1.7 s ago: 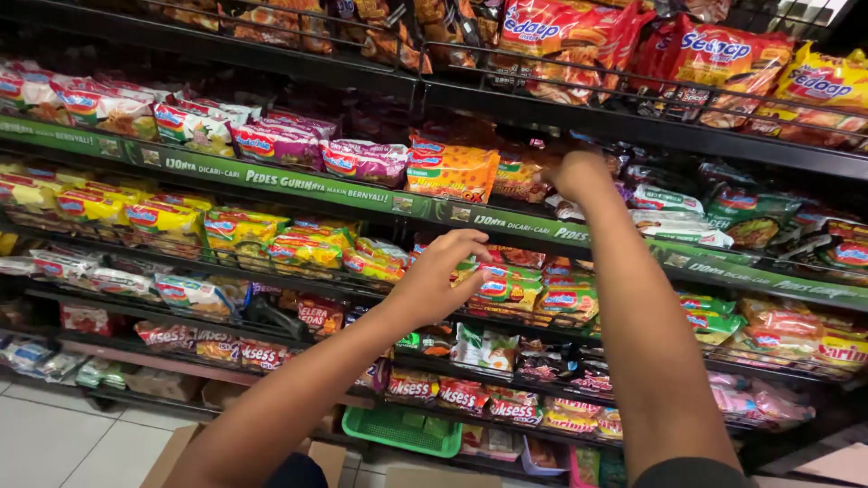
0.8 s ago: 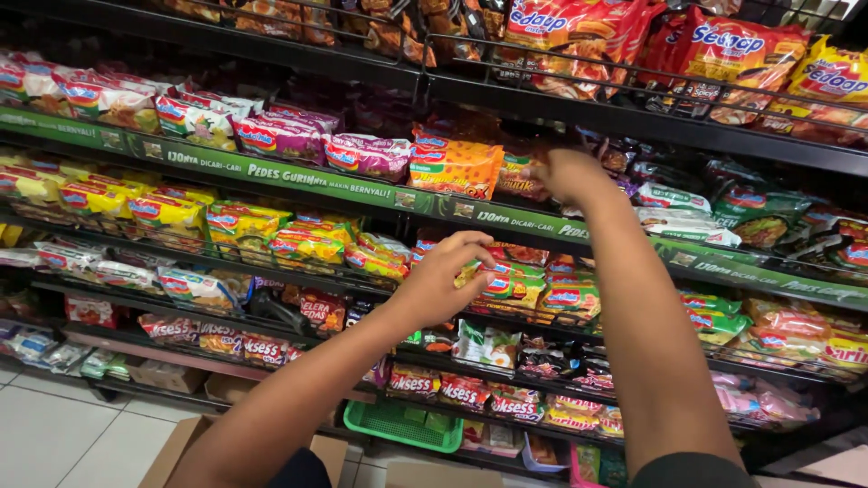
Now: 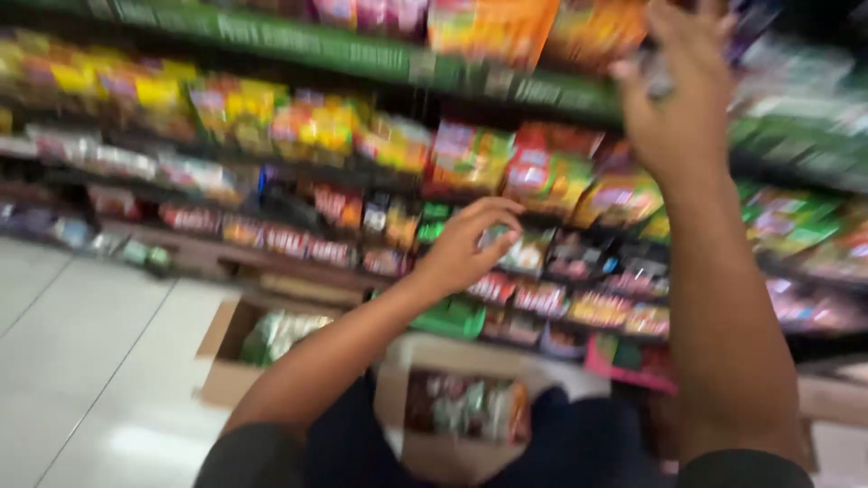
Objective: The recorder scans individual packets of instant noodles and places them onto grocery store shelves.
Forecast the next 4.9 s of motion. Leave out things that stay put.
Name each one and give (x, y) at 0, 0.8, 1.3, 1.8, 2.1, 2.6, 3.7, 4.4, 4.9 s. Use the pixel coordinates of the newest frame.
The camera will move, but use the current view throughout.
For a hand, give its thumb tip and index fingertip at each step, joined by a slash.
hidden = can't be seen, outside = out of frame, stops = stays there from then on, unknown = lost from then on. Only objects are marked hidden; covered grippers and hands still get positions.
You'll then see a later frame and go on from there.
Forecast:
orange instant noodle packet: (517, 411) (517, 411) (486, 404) (482, 376) (475, 381) (473, 378) (447, 340) (465, 373) (465, 354)
black handheld barcode scanner: (285, 202) (285, 202) (285, 202) (285, 202) (285, 202) (285, 202) (285, 202) (335, 229) (510, 359)
left hand: (515, 239)/(513, 227) (503, 431)/(496, 393) (487, 403)/(471, 377) (482, 365)/(484, 350) (475, 351)/(478, 356) (473, 343)/(473, 347) (436, 304)/(446, 300) (461, 320)/(469, 313) (454, 319)/(457, 324)
right hand: (624, 74)/(649, 31) (519, 364)/(519, 349) (511, 360)/(513, 346) (503, 370)/(497, 356) (494, 365)/(492, 367) (494, 367)/(490, 372) (351, 256)/(363, 227) (366, 261)/(378, 247) (500, 383)/(505, 363)

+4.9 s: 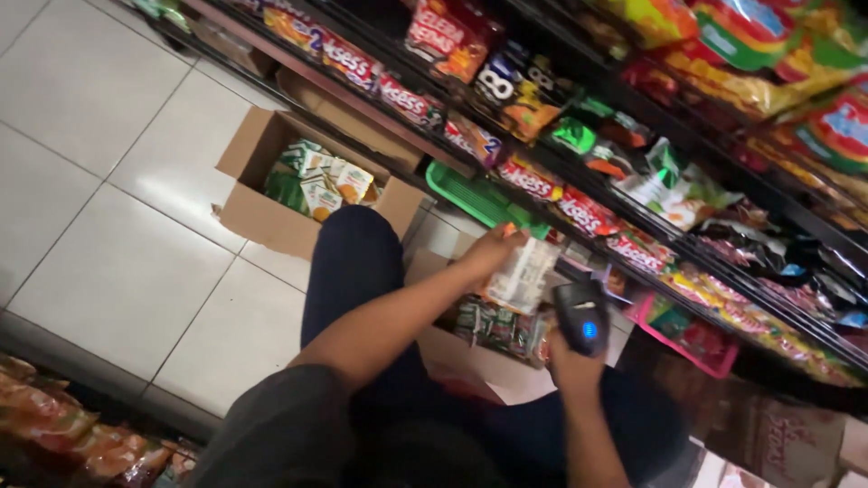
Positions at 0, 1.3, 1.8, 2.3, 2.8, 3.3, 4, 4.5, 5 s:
orange instant noodle packet: (521, 272) (511, 265) (505, 247) (507, 251) (511, 279) (509, 260) (507, 232) (575, 275) (570, 285)
black handheld barcode scanner: (582, 321) (600, 287) (557, 304) (564, 301) (448, 153) (381, 29) (371, 43) stops
left hand: (526, 233)/(524, 235) (525, 260)/(514, 240) (515, 240)/(503, 218) (517, 232)/(506, 215) (528, 241)/(532, 223) (508, 228)/(509, 207) (531, 251)/(533, 232) (540, 251)/(541, 265) (534, 266)/(529, 269)
right hand: (553, 328)/(567, 308) (573, 296)/(588, 287) (553, 326)/(566, 298) (551, 323)/(566, 295) (465, 187)/(480, 148) (395, 61)/(409, 28) (485, 263)/(499, 237) (587, 291)/(585, 285) (587, 307)/(583, 295)

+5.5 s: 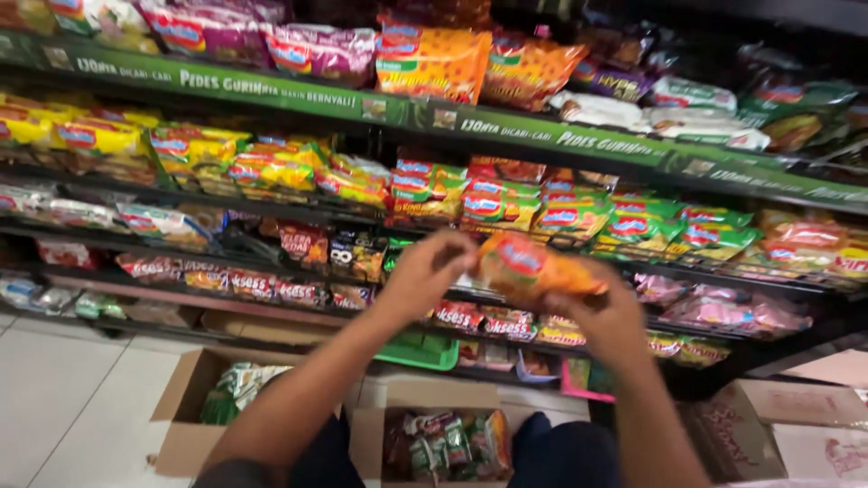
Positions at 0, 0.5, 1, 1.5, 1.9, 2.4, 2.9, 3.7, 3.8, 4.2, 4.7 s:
orange instant noodle packet: (536, 271) (559, 83) (523, 100) (550, 100) (547, 90) (535, 95) (530, 91) (533, 84) (533, 84) hidden hidden
orange instant noodle packet: (498, 442) (498, 442) (498, 442) (498, 442) (498, 442) (498, 442) (498, 442) (498, 442) (498, 442) (498, 442) (516, 419)
left hand: (470, 261)/(472, 255) (492, 137)/(484, 115) (476, 134)/(469, 120) (537, 153)/(531, 141) (552, 139)/(531, 128) (549, 143)/(526, 141) (543, 157)/(519, 144) (457, 345)/(456, 328) (415, 369)/(411, 359) (347, 377)/(337, 370) (374, 370)/(362, 362)
right hand: (555, 299)/(570, 265) (585, 113)/(605, 77) (541, 125)/(553, 91) (564, 131)/(594, 79) (598, 155)/(614, 137) (577, 114)/(581, 84) (557, 108)/(551, 74) (542, 253)/(541, 260) (495, 332)/(496, 327) (439, 390)/(437, 381) (499, 436)/(496, 431)

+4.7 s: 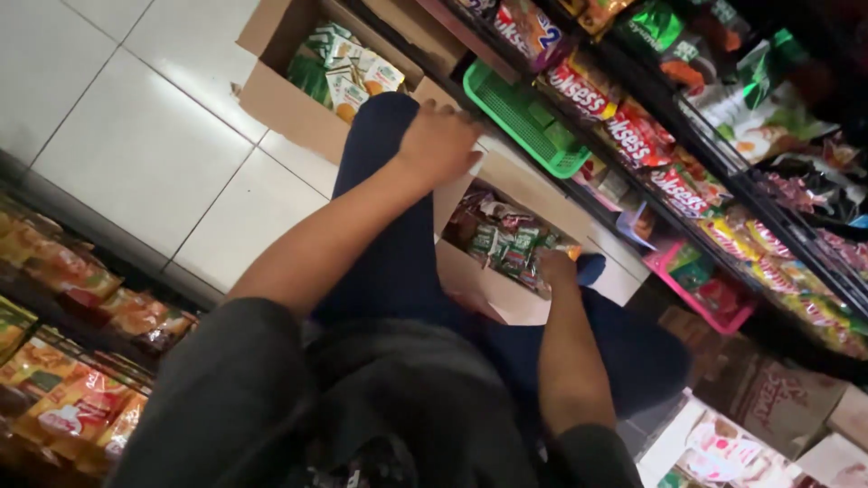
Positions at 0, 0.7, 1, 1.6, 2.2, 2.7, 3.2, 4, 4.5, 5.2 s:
orange instant noodle packet: (564, 256) (553, 255) (555, 228) (518, 213) (557, 198) (560, 201) (570, 190) (561, 156) (513, 162) (532, 169)
left hand: (474, 156)/(465, 135) (487, 204)/(488, 186) (524, 214)/(514, 184) (548, 200)/(556, 203) (536, 182)/(541, 165) (542, 162)/(539, 162) (530, 165)/(527, 167) (536, 130)/(551, 148) (540, 145)/(513, 120) (542, 166)/(548, 147)
right hand: (537, 259)/(537, 252) (528, 253)/(541, 269) (530, 236)/(536, 243) (573, 224)/(594, 208) (592, 228)/(591, 225) (593, 223)/(591, 219) (602, 225)/(600, 220) (577, 209)/(577, 204) outside (494, 46)/(506, 31)

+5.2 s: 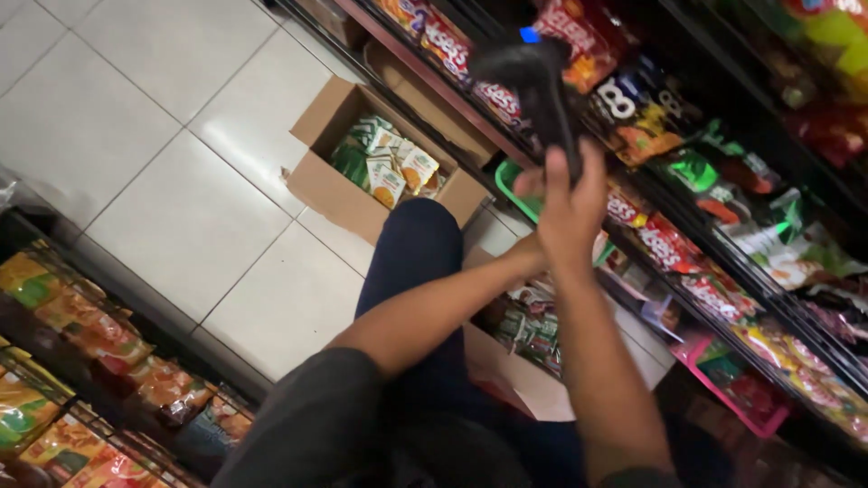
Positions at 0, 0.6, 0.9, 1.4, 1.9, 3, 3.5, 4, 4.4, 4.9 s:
orange instant noodle packet: (569, 252) (586, 259) (587, 275) (590, 275) (570, 226) (563, 235) (551, 258) (559, 257) (560, 263) (632, 282)
black handheld barcode scanner: (540, 92) (674, 326) (659, 324) (654, 316) (655, 307) (631, 319) (610, 317) (625, 298) (563, 129) outside
left hand: (578, 249)/(581, 231) (568, 263)/(576, 236) (572, 264)/(575, 237) (580, 272)/(575, 238) (562, 231)/(547, 196) (559, 237)/(546, 193) (556, 255)/(545, 226) (554, 262)/(549, 224) (573, 246)/(579, 231) (582, 248)/(589, 223)
right hand: (553, 155)/(561, 141) (628, 329)/(654, 315) (625, 316)/(647, 304) (611, 310)/(625, 304) (620, 313)/(626, 314) (618, 335)/(621, 305) (600, 329)/(594, 305) (598, 314)/(616, 289) (550, 179)/(579, 131) (499, 27)/outside

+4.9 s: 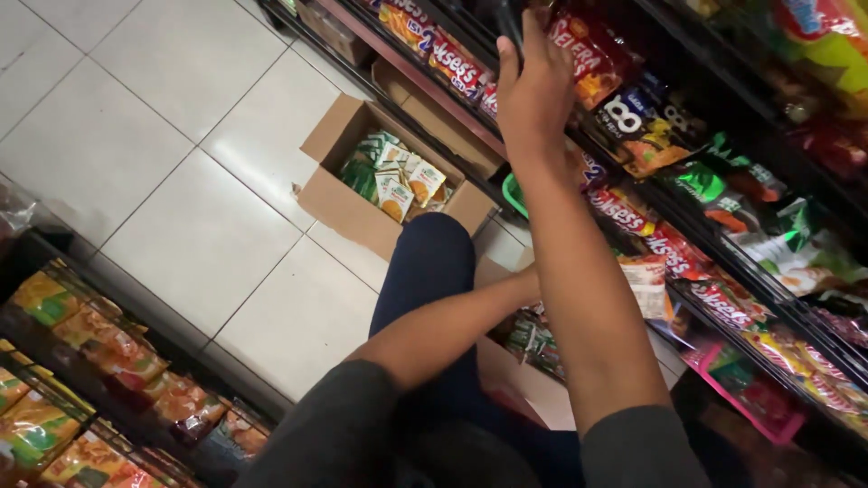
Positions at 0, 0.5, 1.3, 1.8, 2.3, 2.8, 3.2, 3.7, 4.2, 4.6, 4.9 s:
orange instant noodle packet: (642, 287) (624, 273) (607, 297) (715, 420) hidden hidden hidden hidden hidden hidden hidden
left hand: (591, 255)/(596, 229) (593, 260)/(600, 225) (559, 258)/(559, 253) (613, 311)/(612, 304) outside outside outside outside outside outside (612, 344)/(641, 320)
right hand: (503, 43)/(527, 12) (521, 202)/(545, 165) (602, 298)/(591, 293) (648, 369)/(674, 336) outside outside outside outside outside outside (857, 400)/(864, 399)

